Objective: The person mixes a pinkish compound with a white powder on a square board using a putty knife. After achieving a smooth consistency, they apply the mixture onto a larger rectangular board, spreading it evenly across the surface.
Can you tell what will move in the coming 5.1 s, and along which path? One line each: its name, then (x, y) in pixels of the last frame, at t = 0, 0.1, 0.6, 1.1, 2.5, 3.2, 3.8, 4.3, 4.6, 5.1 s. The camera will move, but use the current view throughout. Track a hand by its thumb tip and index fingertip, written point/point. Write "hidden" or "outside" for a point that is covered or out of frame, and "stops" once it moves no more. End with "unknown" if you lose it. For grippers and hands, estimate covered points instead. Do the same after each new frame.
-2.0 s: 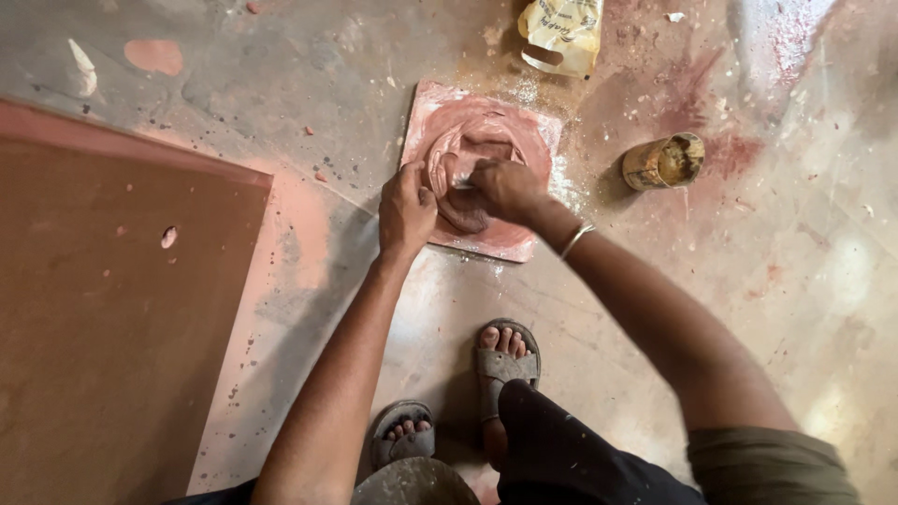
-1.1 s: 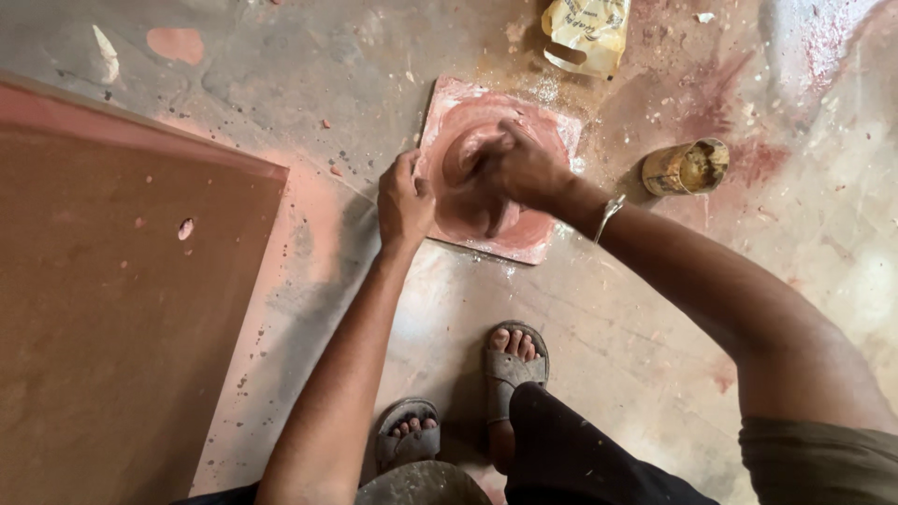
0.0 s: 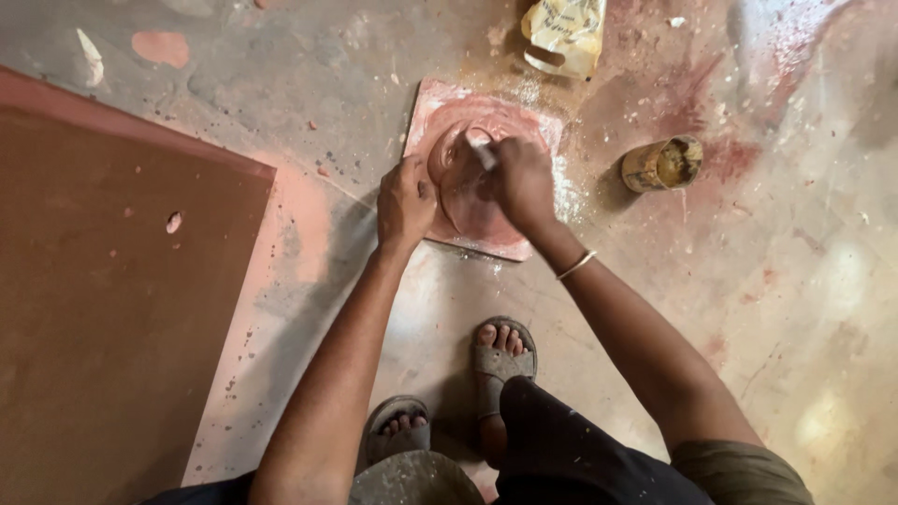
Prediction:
putty knife: (480, 149) (467, 185) (481, 150) (512, 149) (551, 180) (493, 150) (525, 180) (491, 231) (487, 165) (477, 164)
right hand: (489, 173)/(489, 154) (467, 199)/(469, 177) (485, 149)/(501, 157) (523, 154)/(525, 156) (561, 177)/(558, 177) (503, 159)/(496, 156) (542, 177)/(531, 179) (499, 232)/(496, 227) (508, 175)/(502, 176) (477, 157)/(499, 167)

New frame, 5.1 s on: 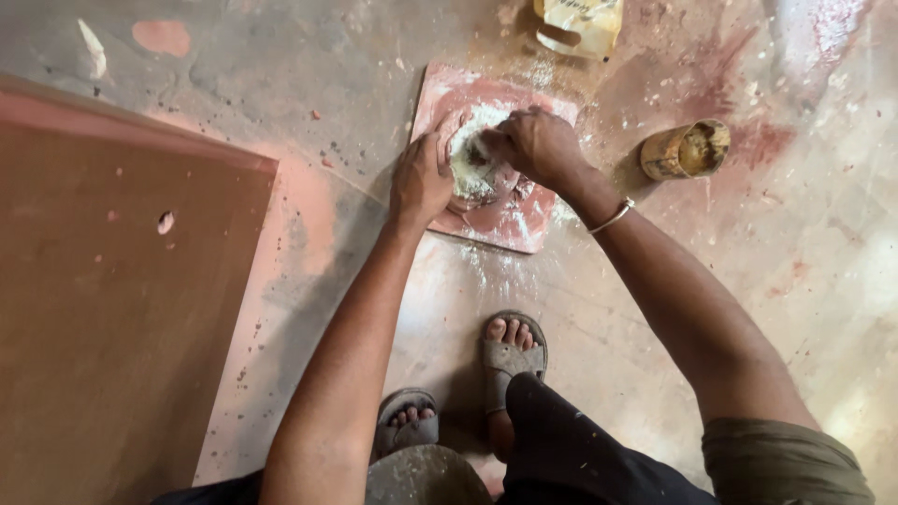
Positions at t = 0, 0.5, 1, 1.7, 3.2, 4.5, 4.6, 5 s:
putty knife: (487, 146) (479, 135) (511, 108) (491, 119) (481, 148) (481, 145) (493, 156) (557, 178)
lump of pink putty: (480, 159) (482, 153) (486, 151) (481, 144) (477, 169) (477, 155) (481, 155) (497, 150)
left hand: (440, 161)/(435, 131) (437, 165)/(432, 132) (435, 162)/(426, 129) (431, 165)/(421, 129) (418, 174)/(403, 144) (425, 182)/(419, 158) stops
right hand: (486, 139)/(509, 149) (470, 134)/(492, 126) (530, 86)/(528, 104) (510, 100)/(506, 106) (481, 148)/(485, 154) (489, 166)/(488, 164) (489, 128)/(471, 138) (565, 168)/(559, 180)

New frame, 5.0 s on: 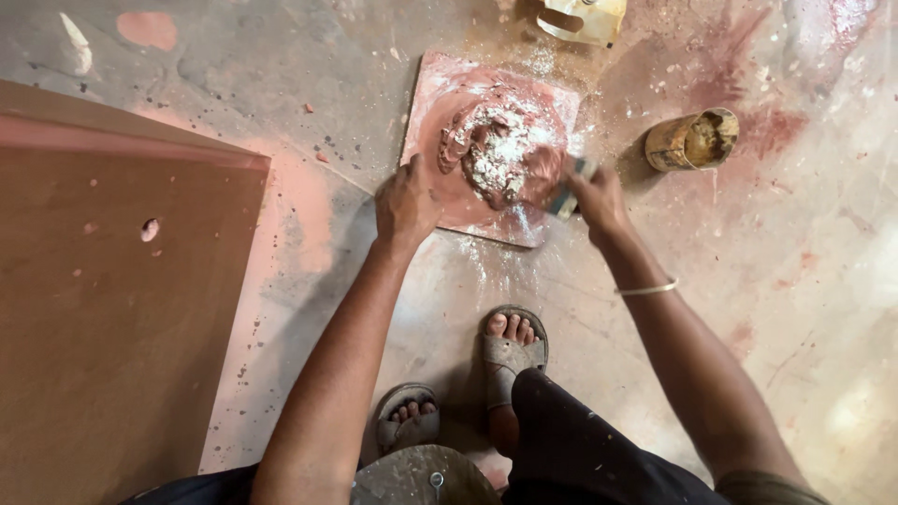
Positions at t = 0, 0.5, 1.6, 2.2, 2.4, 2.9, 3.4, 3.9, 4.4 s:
putty knife: (557, 181) (518, 194) (498, 144) (481, 156) (496, 149) (566, 117) (492, 154) (501, 132) (522, 97)
lump of pink putty: (495, 151) (493, 149) (485, 168) (484, 165) (488, 168) (496, 167) (489, 171) (494, 171) (499, 173)
left hand: (425, 190)/(419, 159) (429, 193)/(419, 155) (443, 203)/(429, 169) (447, 200)/(428, 161) (448, 210)/(429, 174) (435, 203)/(427, 171) stops
right hand: (565, 171)/(559, 182) (528, 188)/(524, 183) (494, 138)/(499, 139) (470, 159)/(490, 159) (495, 134)/(502, 127) (574, 109)/(572, 112) (489, 130)/(492, 131) (505, 120)/(508, 137) (532, 84)/(526, 82)

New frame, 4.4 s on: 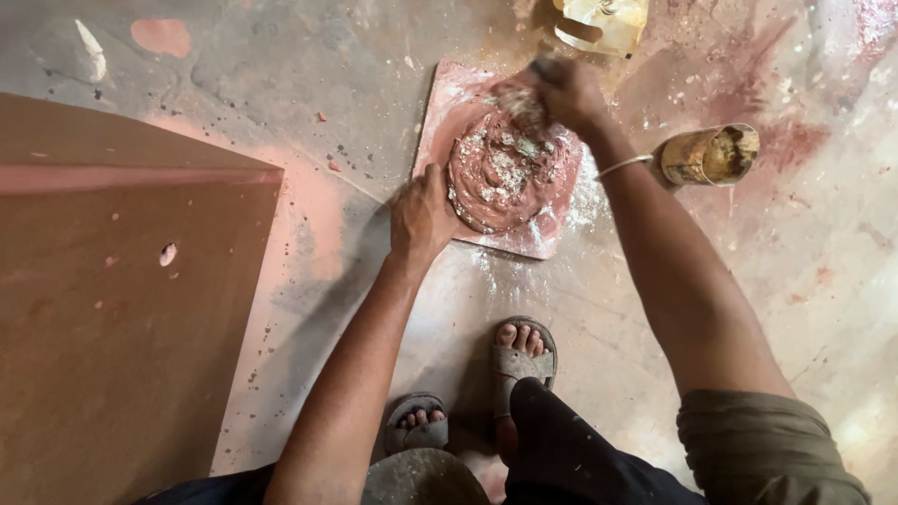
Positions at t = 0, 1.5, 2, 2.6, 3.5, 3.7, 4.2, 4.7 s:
putty knife: (528, 93) (587, 172) (516, 145) (505, 161) (530, 171) (487, 155) (477, 169) (487, 163)
lump of pink putty: (502, 170) (504, 169) (487, 169) (482, 167) (488, 148) (478, 155) (477, 158) (476, 166)
left hand: (438, 202)/(432, 165) (435, 192)/(423, 151) (436, 194)/(421, 153) (438, 201)/(420, 157) (447, 196)/(419, 155) (431, 191)/(418, 148) (434, 196)/(417, 151) (434, 206)/(414, 161)
right hand: (538, 79)/(532, 77) (588, 168)/(585, 169) (537, 144)/(530, 139) (529, 139)/(514, 138) (533, 168)/(529, 161) (503, 151)/(492, 138) (479, 163)/(484, 150) (489, 156)/(502, 151)

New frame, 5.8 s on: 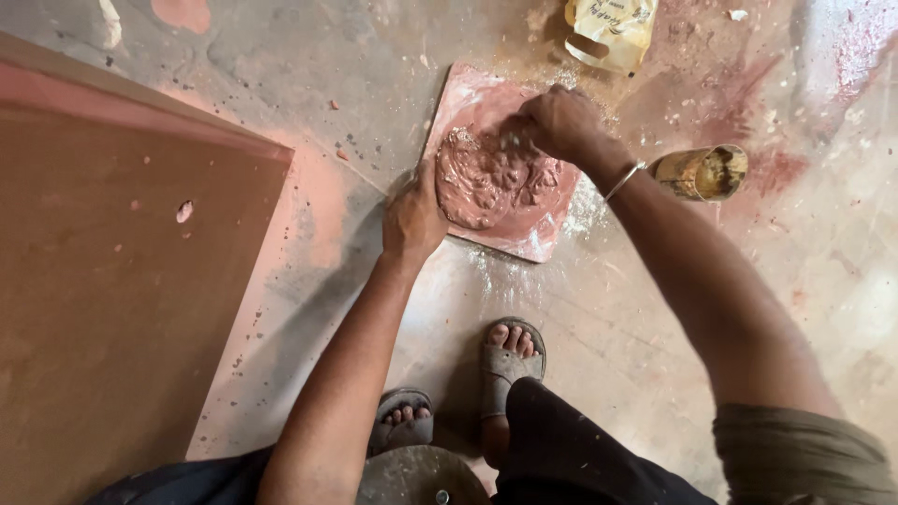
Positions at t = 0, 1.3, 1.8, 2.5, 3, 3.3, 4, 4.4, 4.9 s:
putty knife: (518, 133) (459, 192) (494, 127) (533, 117) (505, 198) (511, 145) (512, 144) (516, 143) (441, 171)
lump of pink putty: (495, 171) (508, 159) (500, 168) (514, 156) (494, 157) (501, 163) (494, 175) (491, 164) (506, 169)
left hand: (437, 197)/(427, 152) (417, 166)/(410, 136) (542, 386)/(583, 357) (599, 477)/(646, 445) (626, 389)/(654, 371) (434, 170)/(430, 154) (435, 206)/(439, 189) (429, 198)/(428, 171) (396, 198)/(383, 167)
right hand: (517, 128)/(523, 136) (482, 238)/(443, 236) (515, 119)/(499, 120) (535, 117)/(559, 123) (498, 194)/(491, 193) (524, 157)/(521, 131) (505, 136)/(517, 138) (526, 128)/(526, 138) (437, 180)/(443, 180)

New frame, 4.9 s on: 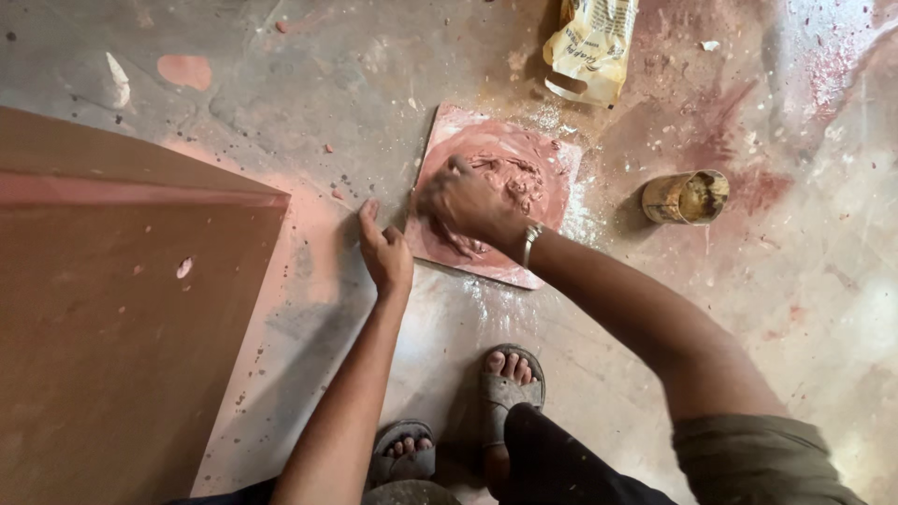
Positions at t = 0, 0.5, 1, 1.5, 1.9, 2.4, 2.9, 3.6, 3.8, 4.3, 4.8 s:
putty knife: (428, 201) (472, 158) (490, 255) (473, 220) (480, 207) (434, 192) (472, 179) (493, 232) (489, 175) (478, 209) (497, 195)
lump of pink putty: (491, 196) (491, 193) (486, 186) (481, 186) (480, 193) (487, 201) (500, 206) (486, 184) (477, 184) (484, 190) (478, 195)
left hand: (386, 228)/(372, 199) (432, 241)/(422, 210) (434, 241)/(426, 214) (439, 242)/(424, 208) (427, 246)/(417, 209) (411, 233)/(398, 203) (426, 240)/(424, 214) (438, 245)/(425, 222) (440, 246)/(427, 230) (439, 246)/(432, 228) (429, 244)/(425, 228)
right hand: (424, 209)/(431, 209) (472, 153)/(483, 148) (497, 239)/(487, 244) (468, 229)/(467, 221) (485, 203)/(492, 201) (444, 194)/(460, 188) (483, 170)/(481, 173) (499, 213)/(489, 206) (506, 192)/(503, 171) (471, 211)/(477, 206) (521, 175)/(515, 177)

